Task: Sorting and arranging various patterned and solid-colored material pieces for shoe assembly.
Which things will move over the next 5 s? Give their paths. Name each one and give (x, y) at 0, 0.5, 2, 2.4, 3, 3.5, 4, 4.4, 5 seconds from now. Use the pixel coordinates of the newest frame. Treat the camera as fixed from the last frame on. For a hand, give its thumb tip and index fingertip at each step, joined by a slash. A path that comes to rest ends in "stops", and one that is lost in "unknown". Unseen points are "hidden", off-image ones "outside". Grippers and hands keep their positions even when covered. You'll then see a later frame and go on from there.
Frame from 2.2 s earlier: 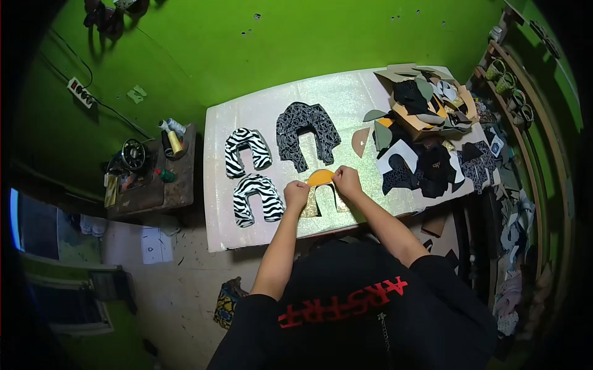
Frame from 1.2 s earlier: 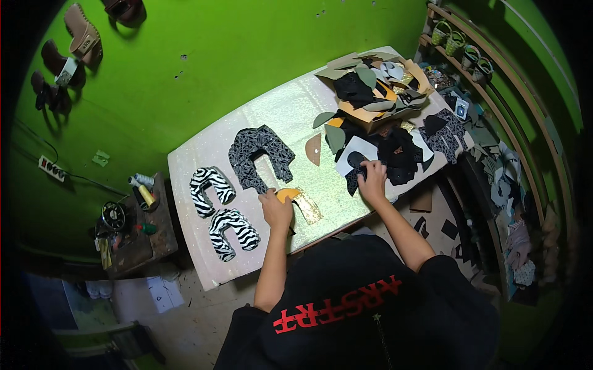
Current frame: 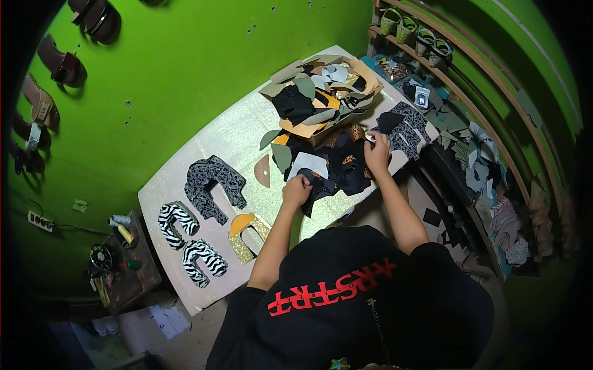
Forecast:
gold glitter U-shaped upper: hidden hidden (315, 164) (270, 208) (240, 228) (247, 228) (247, 227) (250, 224) (243, 238)
left hand: (310, 189)/(305, 186) (335, 171)/(336, 154) (312, 177)/(301, 160) (265, 205)/(267, 205) (225, 234)/(228, 234) (240, 243)/(240, 242) (242, 247)/(235, 245) (245, 232)/(235, 227) (290, 203)/(279, 187)
right hand: (367, 143)/(370, 135) (342, 161)/(339, 158) (312, 156)/(316, 146) (280, 195)/(280, 190) (260, 219)/(262, 212) (260, 216)/(266, 212) (264, 221)/(273, 215) (267, 197)/(272, 191) (287, 139)/(285, 137)

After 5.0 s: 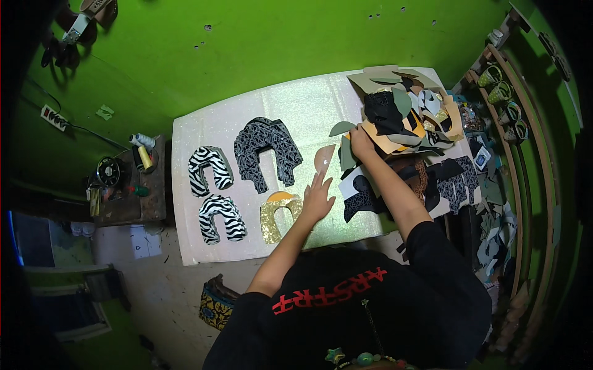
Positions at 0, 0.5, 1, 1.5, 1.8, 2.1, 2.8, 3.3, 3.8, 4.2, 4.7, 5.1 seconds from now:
orange half-moon piece: (349, 137) (338, 141) (310, 155) (277, 193) (280, 197) (282, 197) (282, 197) (283, 197) (278, 197) stops
left hand: (333, 199)/(330, 179) (331, 195)/(325, 174) (307, 180)/(296, 165) (268, 199)/(268, 196) (272, 203)/(270, 201) (273, 203)/(269, 203) (273, 204)/(269, 202) (277, 209)/(276, 203) (307, 211)/(308, 203) (338, 199)/(338, 188) (359, 208)/(357, 191) (359, 206)/(354, 191)
right hand: (355, 135)/(353, 133) (349, 137)/(350, 135) (324, 152)/(327, 151) (288, 194)/(289, 186) (292, 196)/(296, 192) (295, 197)/(298, 194) (294, 197)/(302, 194) (296, 199)/(301, 198) (335, 212)/(335, 209) (362, 200)/(367, 190) (394, 193)/(400, 181) (397, 182)/(399, 179)

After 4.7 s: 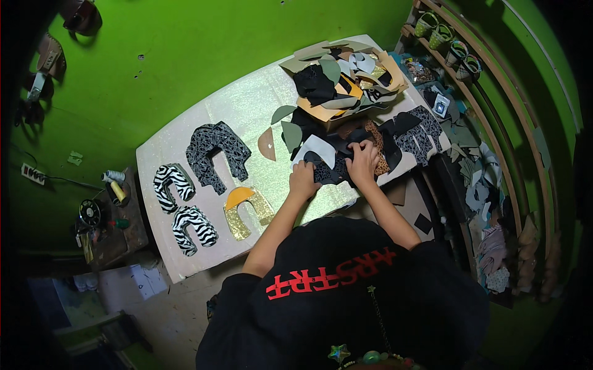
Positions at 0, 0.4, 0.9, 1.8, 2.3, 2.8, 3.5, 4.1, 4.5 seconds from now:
black patterned U-shaped upper: hidden hidden (308, 174) (248, 198) (246, 199) (254, 200) (243, 218) stops
tan half-moon piece: (267, 143) (267, 143) (267, 143) (267, 143) (267, 143) (266, 142) (256, 170) (250, 196) (241, 196)
left hand: (320, 186)/(313, 169) (319, 184)/(310, 171) (304, 167)/(301, 161) (237, 210)/(237, 207) (233, 212)/(226, 205) (257, 198)/(251, 191) (259, 182)/(255, 179) (242, 203)/(238, 198) (234, 205)/(232, 204)
right hand: (350, 161)/(352, 147) (347, 148)/(348, 145) (309, 166)/(312, 160) (266, 195)/(265, 183) (266, 198)/(267, 187) (269, 157)/(277, 144) (260, 182)/(262, 182) (265, 194)/(265, 188) (255, 190)/(258, 186)

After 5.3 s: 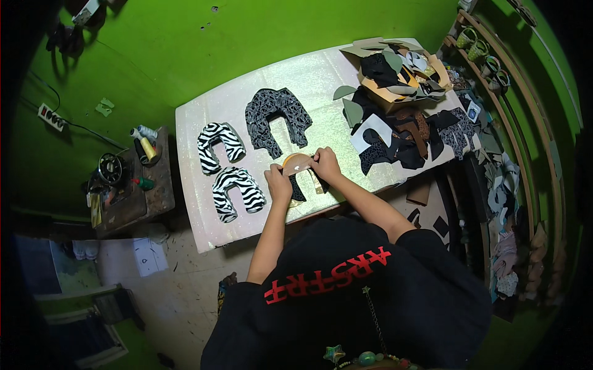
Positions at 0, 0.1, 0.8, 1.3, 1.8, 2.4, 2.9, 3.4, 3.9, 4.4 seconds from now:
olive green half-moon piece: hidden hidden (375, 46) (375, 46) (375, 46) (372, 54) (366, 52) (368, 52) (334, 89) (342, 119)
leopard-print U-shaped upper: hidden hidden hidden hidden (385, 61) (387, 57) (393, 47) (406, 23) (398, 61) (383, 107)
black-backed leopard half-moon piece: hidden hidden hidden hidden hidden (393, 47) (391, 28) (409, 7) (392, 33) (369, 81)
left hand: (285, 173)/(279, 168) (286, 173)/(284, 167) (354, 133)/(354, 128) (368, 99)/(367, 96) (367, 56)/(364, 51) (372, 61)/(363, 54) (369, 58)/(363, 55) (371, 61)/(362, 56) (336, 89)/(331, 88) (339, 102)/(338, 104)
right hand: (312, 162)/(318, 160) (315, 164)/(318, 161) (394, 115)/(394, 114) (409, 48)/(409, 46) (389, 52)/(392, 49) (393, 54)/(400, 54) (394, 37)/(396, 37) (403, 20)/(406, 15) (391, 48)/(386, 41) (379, 86)/(372, 92)

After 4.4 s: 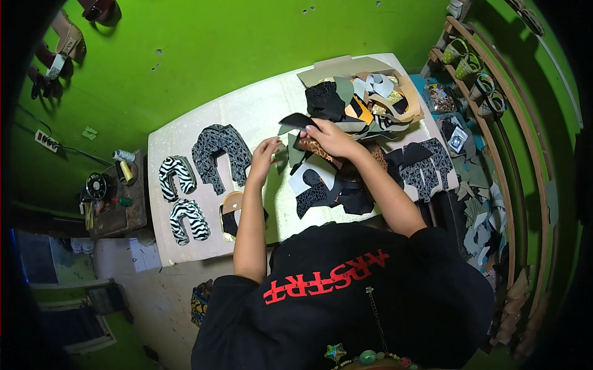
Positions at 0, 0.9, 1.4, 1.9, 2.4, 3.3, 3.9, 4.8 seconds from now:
leopard-print U-shaped upper: (315, 150) (306, 177) (272, 194) (194, 217) (181, 220) (189, 212) (182, 216) (185, 220)
black-backed leopard half-moon piece: (298, 121) (304, 139) (268, 162) (180, 195) (188, 190) (193, 193) (189, 195) (180, 224)
left hand: (274, 142)/(278, 140) (290, 188)/(296, 188) (263, 208)/(263, 199) (204, 230)/(203, 226) (180, 228)/(181, 223) (186, 219)/(184, 220) (179, 221)/(173, 220) (188, 230)/(189, 225)
right hand: (307, 128)/(304, 132) (311, 150)/(305, 153) (269, 174)/(277, 173) (192, 216)/(195, 202) (197, 207)/(202, 200) (202, 207)/(208, 200) (194, 208)/(207, 200) (188, 224)/(183, 216)

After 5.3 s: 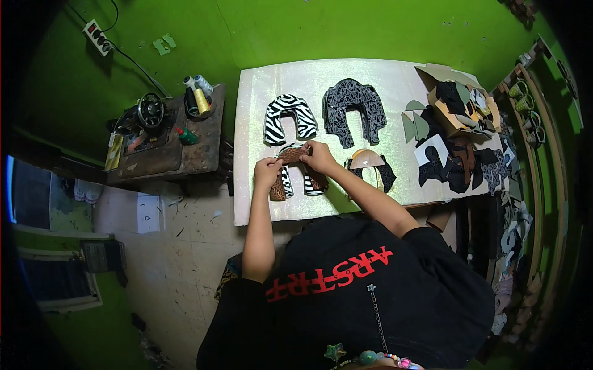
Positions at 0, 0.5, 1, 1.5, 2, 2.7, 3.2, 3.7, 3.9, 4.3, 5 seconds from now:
white U-shaped upper: (431, 145) (431, 145) (431, 145) (427, 146) (429, 147) (455, 148) (462, 150) stops
black patterned U-shaped upper: (433, 171) (433, 171) (433, 171) (433, 171) (433, 171) (438, 171) (436, 169) (441, 157) (440, 151) (403, 159) (372, 170)
left hand: (282, 162)/(281, 164) (280, 162)/(273, 159) (299, 151)/(297, 147) (392, 167)/(392, 166) (414, 175)/(408, 165) (416, 178)/(410, 168) (411, 167)/(406, 165) (415, 153)/(412, 152) (419, 149)/(417, 147) (364, 165)/(360, 164) (341, 184)/(334, 178)
right hand: (300, 158)/(305, 150) (301, 158)/(309, 148) (363, 156)/(364, 151) (437, 153)/(444, 144) (440, 147)/(441, 145) (465, 159)/(466, 156) (438, 174)/(443, 165) (430, 178)/(435, 162) (421, 174)/(423, 163) (401, 163)/(401, 162) (383, 172)/(387, 169)

